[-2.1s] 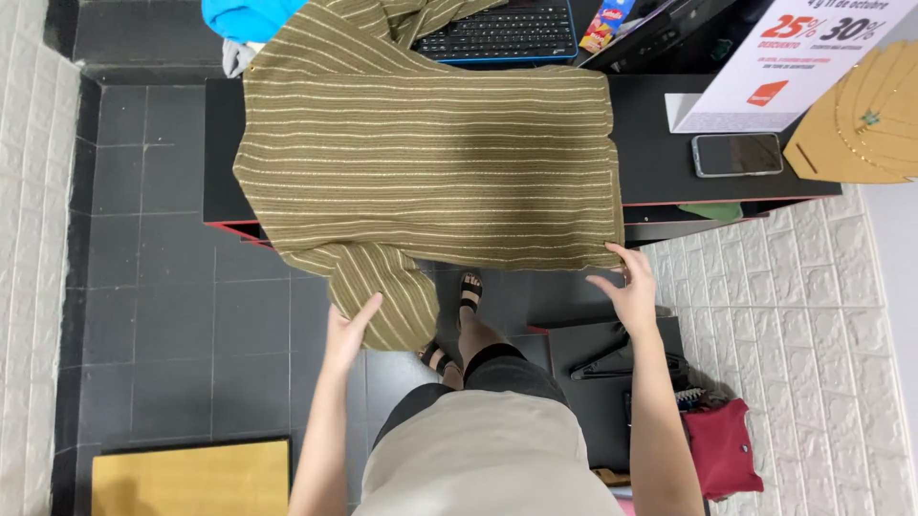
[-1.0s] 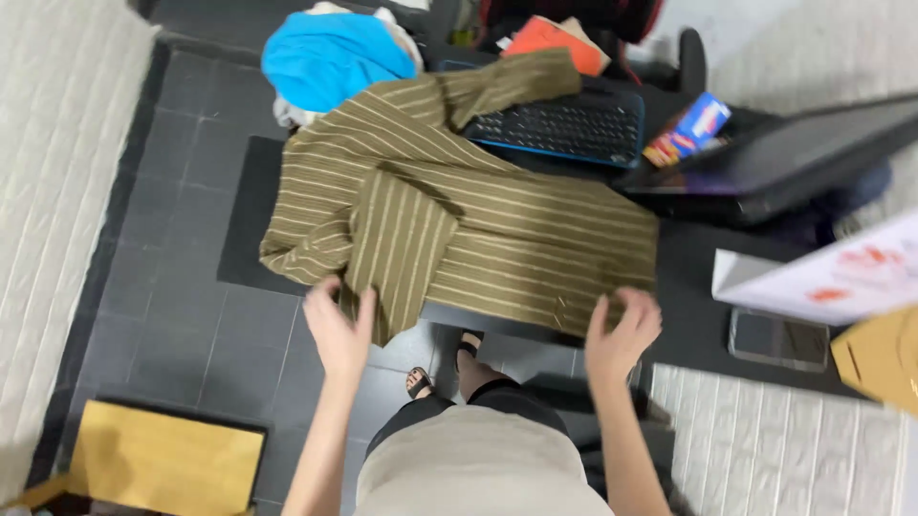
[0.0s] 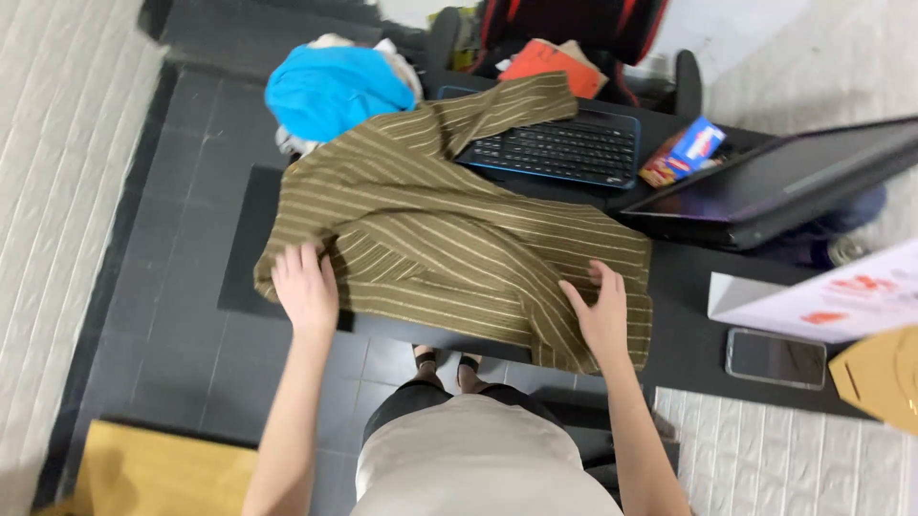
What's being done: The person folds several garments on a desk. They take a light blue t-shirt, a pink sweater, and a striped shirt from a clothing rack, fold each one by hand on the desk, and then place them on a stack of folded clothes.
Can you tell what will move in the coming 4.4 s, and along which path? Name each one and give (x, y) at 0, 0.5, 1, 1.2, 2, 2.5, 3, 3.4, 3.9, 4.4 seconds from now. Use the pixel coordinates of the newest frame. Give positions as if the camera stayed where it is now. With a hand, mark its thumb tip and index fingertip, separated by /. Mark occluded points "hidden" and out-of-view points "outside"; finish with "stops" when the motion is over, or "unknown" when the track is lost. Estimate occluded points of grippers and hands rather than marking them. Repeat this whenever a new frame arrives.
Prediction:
olive striped shirt: (452, 251) (463, 245) (458, 249) (458, 250) (466, 250) (462, 255) (459, 260) (455, 268) (455, 256) (472, 234)
left hand: (337, 259)/(322, 251) (363, 236)/(395, 255) (353, 278)/(348, 278) (351, 269)/(351, 273) (391, 274)/(375, 245) (338, 280)/(301, 251) (321, 286)/(274, 272) (312, 316)/(261, 299) (372, 303)/(371, 266) (390, 160)/(375, 135)
right hand: (559, 287)/(590, 266) (618, 339)/(607, 319) (661, 341)/(673, 338) (649, 328)/(664, 333) (604, 302)/(626, 281) (636, 316)/(676, 322) (629, 315)/(642, 318) (622, 354)/(641, 353) (600, 324)/(630, 307) (608, 231)/(616, 217)

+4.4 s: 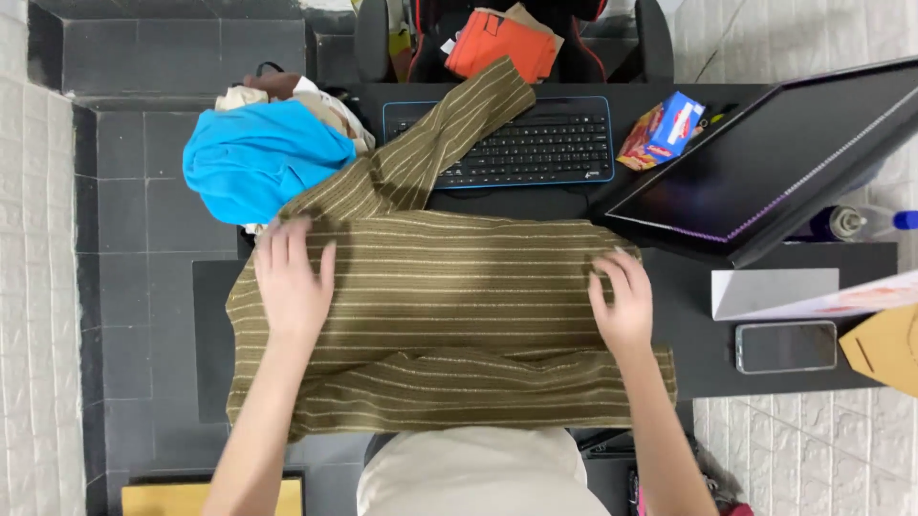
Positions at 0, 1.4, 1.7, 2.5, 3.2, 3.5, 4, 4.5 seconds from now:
olive striped shirt: (448, 312) (447, 347) (431, 359) (443, 362) (457, 362) (454, 352) (456, 338) (452, 336)
left hand: (339, 249)/(314, 227) (360, 265)/(325, 275) (383, 321)/(374, 327) (340, 368)/(347, 362) (397, 318)/(387, 273) (440, 353)/(455, 316) (464, 414)/(478, 339) (461, 388)/(479, 337)
right hand: (593, 273)/(599, 260) (554, 343)/(562, 321) (461, 298)/(450, 289) (638, 342)/(633, 315) (637, 355)/(695, 353) (580, 342)/(606, 318) (628, 343)/(670, 348) (621, 339)/(633, 344)

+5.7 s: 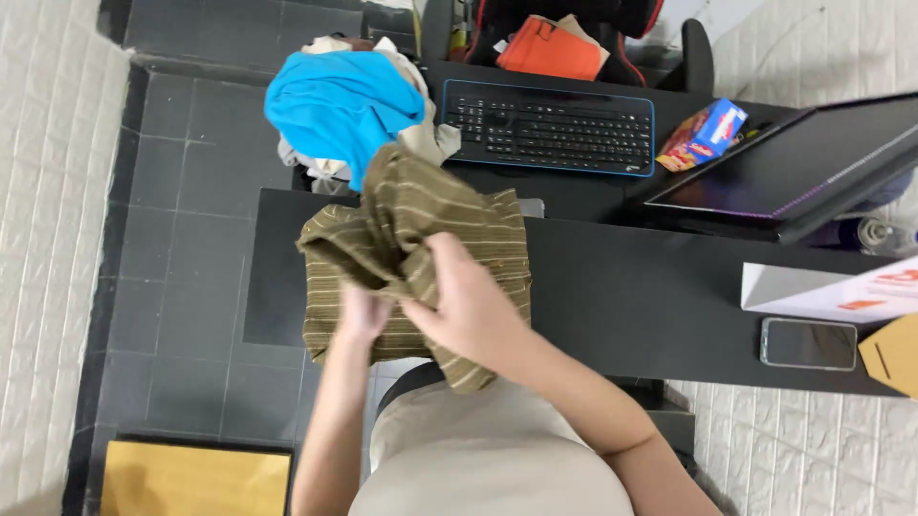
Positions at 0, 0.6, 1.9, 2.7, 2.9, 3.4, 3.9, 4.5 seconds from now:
olive striped shirt: (416, 272) (403, 290) (490, 287) outside outside outside outside outside
left hand: (406, 273)/(403, 231) (333, 262)/(286, 250) (387, 268)/(448, 277) (621, 393)/(590, 415) outside/(626, 514) outside outside outside
right hand: (402, 299)/(414, 249) (467, 254)/(488, 234) (438, 436)/(442, 376) outside outside outside outside outside

